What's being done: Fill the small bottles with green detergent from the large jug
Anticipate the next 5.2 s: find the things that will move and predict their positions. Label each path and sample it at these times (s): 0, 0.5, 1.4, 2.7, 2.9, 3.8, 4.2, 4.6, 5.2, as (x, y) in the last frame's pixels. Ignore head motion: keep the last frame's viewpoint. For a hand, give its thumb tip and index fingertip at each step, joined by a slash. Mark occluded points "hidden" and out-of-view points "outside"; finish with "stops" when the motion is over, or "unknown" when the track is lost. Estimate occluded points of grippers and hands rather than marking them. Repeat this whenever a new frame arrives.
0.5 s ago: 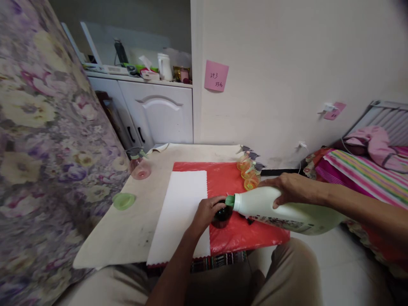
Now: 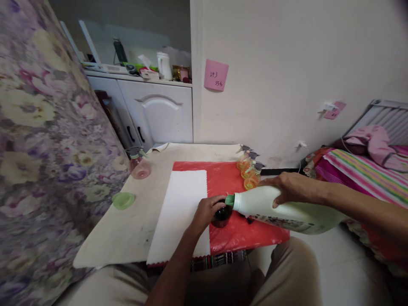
large pale green detergent jug: (284, 209) (284, 209) (284, 209) (284, 209) (285, 212) (298, 224) (309, 218) (291, 210) (109, 233)
left hand: (225, 204)/(229, 199) (225, 204)/(229, 199) (225, 204)/(229, 198) (226, 204)/(230, 199) (225, 204)/(229, 199) (225, 203)/(227, 194) (217, 203)/(217, 195) (212, 213)/(210, 202) (209, 225)/(206, 211)
right hand: (277, 204)/(258, 187) (276, 204)/(259, 188) (276, 205)/(260, 190) (277, 204)/(260, 188) (276, 207)/(260, 189) (286, 211)/(274, 189) (313, 206)/(307, 182) (302, 199)/(304, 169) (143, 220)/(160, 189)

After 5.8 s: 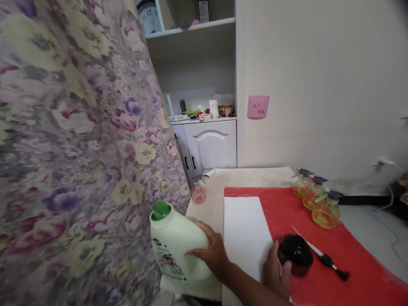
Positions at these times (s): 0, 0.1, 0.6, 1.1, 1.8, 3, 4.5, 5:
large pale green detergent jug: (182, 250) (178, 248) (178, 241) (182, 237) stops
small dark round bottle: (295, 255) (295, 254) (294, 250) (297, 246) (298, 247) (297, 248) (306, 246) (307, 245)
black pump head with white tube: (326, 260) (326, 260) (326, 260) (324, 249) (328, 251) (296, 225) (285, 225) (285, 224)
left hand: (287, 265)/(276, 245) (287, 266)/(276, 245) (289, 263)/(279, 239) (294, 259)/(281, 236) (298, 261)/(283, 236) (293, 259)/(279, 236) (310, 234)/(306, 227) (312, 233)/(304, 224)
right hand: (187, 256)/(194, 224) (185, 258)/(192, 226) (198, 263)/(203, 227) (335, 255)/(328, 248) (342, 254)/(333, 243) (316, 231)/(305, 224) (308, 261)/(301, 229) (310, 261)/(303, 228)

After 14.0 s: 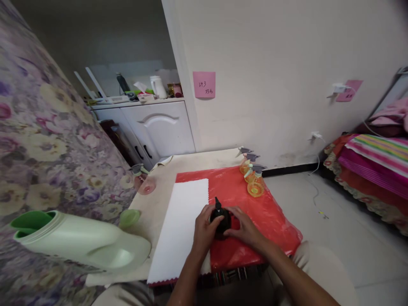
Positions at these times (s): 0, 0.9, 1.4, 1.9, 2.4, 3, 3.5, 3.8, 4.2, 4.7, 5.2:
small dark round bottle: (221, 222) (220, 222) (221, 221) (220, 221) (221, 222) (220, 223) (225, 223) (234, 219) (242, 224) (242, 224) (248, 223)
black pump head with white tube: (218, 207) (217, 206) (218, 206) (217, 206) (218, 205) (217, 207) (222, 206) (231, 201) (240, 206) (241, 205) (249, 201)
left hand: (221, 216)/(222, 209) (223, 215)/(221, 209) (222, 216)/(221, 207) (221, 215)/(221, 211) (221, 216)/(221, 210) (222, 223)/(219, 208) (224, 225)/(225, 210) (232, 216)/(235, 205) (242, 220)/(244, 210) (218, 221)/(218, 211) (202, 232)/(203, 224)
right hand: (223, 235)/(223, 209) (223, 235)/(224, 208) (223, 235)/(223, 209) (223, 236)/(223, 209) (223, 236)/(223, 209) (223, 238)/(225, 209) (229, 236)/(229, 208) (240, 230)/(238, 203) (250, 234)/(245, 209) (238, 241)/(245, 206) (243, 232)/(249, 206)

